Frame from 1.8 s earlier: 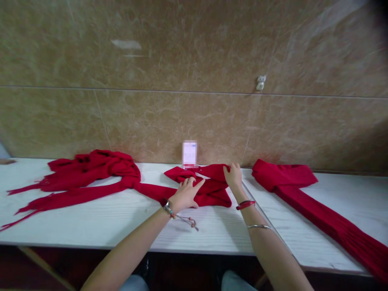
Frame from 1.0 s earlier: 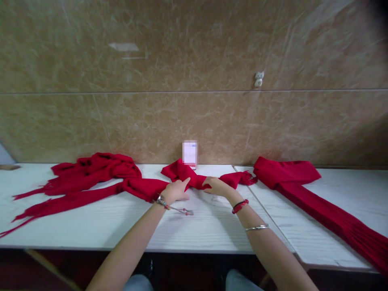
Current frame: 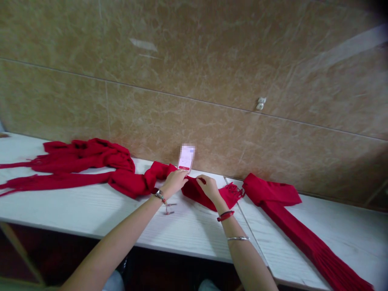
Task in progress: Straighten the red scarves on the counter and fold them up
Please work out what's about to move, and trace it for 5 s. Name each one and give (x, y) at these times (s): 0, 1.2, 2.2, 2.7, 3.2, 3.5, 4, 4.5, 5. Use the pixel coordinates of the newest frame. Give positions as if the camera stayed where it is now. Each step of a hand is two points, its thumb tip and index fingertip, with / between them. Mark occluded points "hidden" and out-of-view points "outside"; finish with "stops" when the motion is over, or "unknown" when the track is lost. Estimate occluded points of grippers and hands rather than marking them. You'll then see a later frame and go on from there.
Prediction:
red fringed scarf: (189, 187) (187, 189) (186, 189) (188, 179) (183, 170) (177, 179) (188, 187) stops
left hand: (188, 179)/(191, 174) (187, 174)/(189, 164) (187, 175)/(189, 167) (173, 164)/(172, 155) (144, 151)/(137, 144) (169, 161)/(170, 155) (192, 177)/(198, 162) (190, 176)/(198, 163) (190, 172)/(200, 161)
right hand: (198, 179)/(195, 180) (193, 181)/(192, 179) (194, 180)/(192, 180) (208, 173)/(205, 173) (232, 171)/(230, 169) (220, 175)/(214, 173) (199, 176)/(196, 169) (195, 181)/(193, 181) (194, 181)/(192, 179)

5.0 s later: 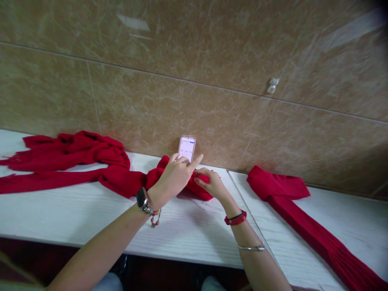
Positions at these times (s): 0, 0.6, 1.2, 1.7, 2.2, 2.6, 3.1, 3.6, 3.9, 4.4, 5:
red fringed scarf: (192, 185) (193, 185) (189, 183) (188, 183) (182, 184) (175, 198) (175, 194) (172, 192) (172, 194) (172, 189) (175, 187)
left hand: (190, 168)/(202, 155) (191, 166)/(201, 155) (187, 165)/(190, 167) (173, 146)/(177, 149) (156, 131)/(161, 133) (181, 155)/(184, 152) (175, 141)/(176, 144) (166, 147)/(168, 139) (177, 145)/(179, 148) (168, 138)/(169, 142) (168, 138)/(172, 141)
right hand: (196, 179)/(192, 175) (197, 181)/(205, 180) (204, 172)/(199, 169) (199, 169)/(199, 170) (203, 152)/(201, 154) (189, 150)/(185, 150) (189, 156)/(184, 155) (190, 150)/(188, 149) (191, 151)/(187, 150) (204, 144)/(200, 145) (212, 146)/(208, 145)

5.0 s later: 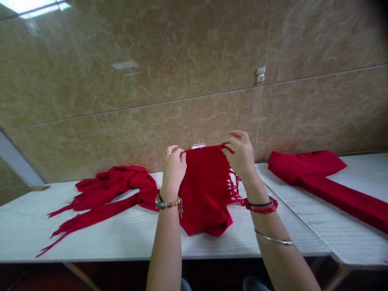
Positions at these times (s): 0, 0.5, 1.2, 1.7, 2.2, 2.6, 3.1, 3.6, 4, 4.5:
red fringed scarf: (201, 192) (202, 200) (200, 195) (203, 195) (202, 201) stops
left hand: (183, 153)/(186, 155) (190, 154)/(194, 156) (183, 152)/(186, 155) (186, 155)/(189, 157) (198, 158)/(200, 160) (192, 164)/(194, 165) (197, 164)/(198, 165) (201, 166)/(201, 167) (199, 170)/(197, 166) (199, 167)/(197, 167)
right hand: (222, 148)/(218, 148) (206, 173)/(204, 164) (217, 163)/(218, 165) (228, 158)/(230, 160) (203, 170)/(200, 163) (214, 159)/(214, 160) (212, 159)/(209, 162) (208, 163)/(204, 164) (222, 162)/(219, 163) (212, 162)/(210, 163)

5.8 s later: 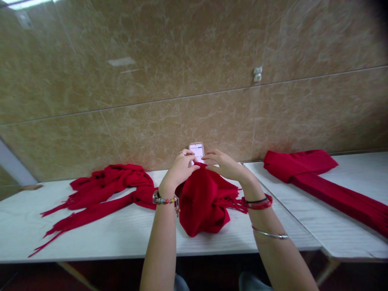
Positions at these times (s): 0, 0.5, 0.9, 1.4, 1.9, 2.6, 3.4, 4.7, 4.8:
red fringed scarf: (201, 200) (206, 194) (210, 202) (209, 202) (212, 196) (214, 204) (215, 197) (217, 198) (216, 200)
left hand: (198, 166)/(199, 166) (198, 168)/(200, 168) (195, 166)/(195, 167) (198, 169)/(200, 170) (201, 170)/(204, 164) (201, 162)/(204, 164) (195, 162)/(194, 154) (190, 156)/(193, 158) (194, 157)/(197, 160)
right hand: (206, 166)/(201, 163) (218, 146)/(214, 149) (216, 161)/(213, 157) (204, 173)/(202, 172) (214, 154)/(217, 154) (209, 167)/(205, 164) (224, 144)/(223, 148) (223, 156)/(223, 156) (215, 163)/(213, 157)

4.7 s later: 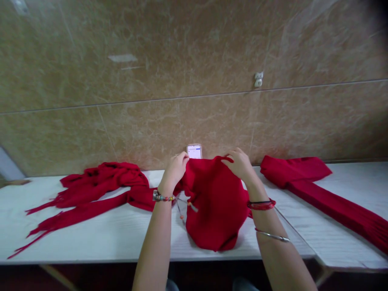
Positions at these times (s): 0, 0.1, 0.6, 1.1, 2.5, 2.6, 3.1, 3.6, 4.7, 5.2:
left hand: (187, 157)/(190, 160) (191, 159)/(195, 162) (189, 164)/(193, 165) (193, 166)/(197, 166) (201, 168)/(201, 165) (200, 169)/(201, 166) (176, 171)/(182, 169) (184, 170)/(188, 171) (192, 163)/(195, 166) (191, 167)/(197, 163)
right hand: (220, 160)/(220, 159) (212, 167)/(210, 160) (209, 158)/(206, 160) (204, 161)/(201, 163) (212, 154)/(211, 158) (212, 154)/(210, 158) (227, 159)/(227, 163) (222, 159)/(222, 164) (204, 170)/(201, 161) (203, 163)/(201, 165)

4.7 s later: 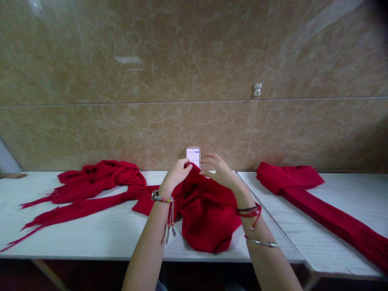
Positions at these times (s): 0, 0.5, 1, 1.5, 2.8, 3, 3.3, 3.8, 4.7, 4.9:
red fringed scarf: (205, 208) (205, 208) (205, 207) (205, 207) (202, 205) (199, 203) (202, 207) (201, 210) (194, 207) (193, 204)
left hand: (191, 164)/(194, 168) (191, 168)/(197, 165) (187, 167)/(190, 162) (192, 167)/(196, 165) (174, 158)/(178, 159) (165, 165)/(166, 160) (187, 168)/(191, 168) (190, 176)/(190, 168) (164, 158)/(165, 161) (155, 157)/(156, 159)
right hand: (202, 172)/(201, 163) (202, 165)/(200, 167) (207, 166)/(203, 167) (207, 165)/(203, 166) (203, 169)/(204, 170) (205, 170)/(205, 170) (201, 167)/(199, 169) (200, 169)/(200, 170) (193, 172)/(188, 172) (204, 170)/(199, 168)

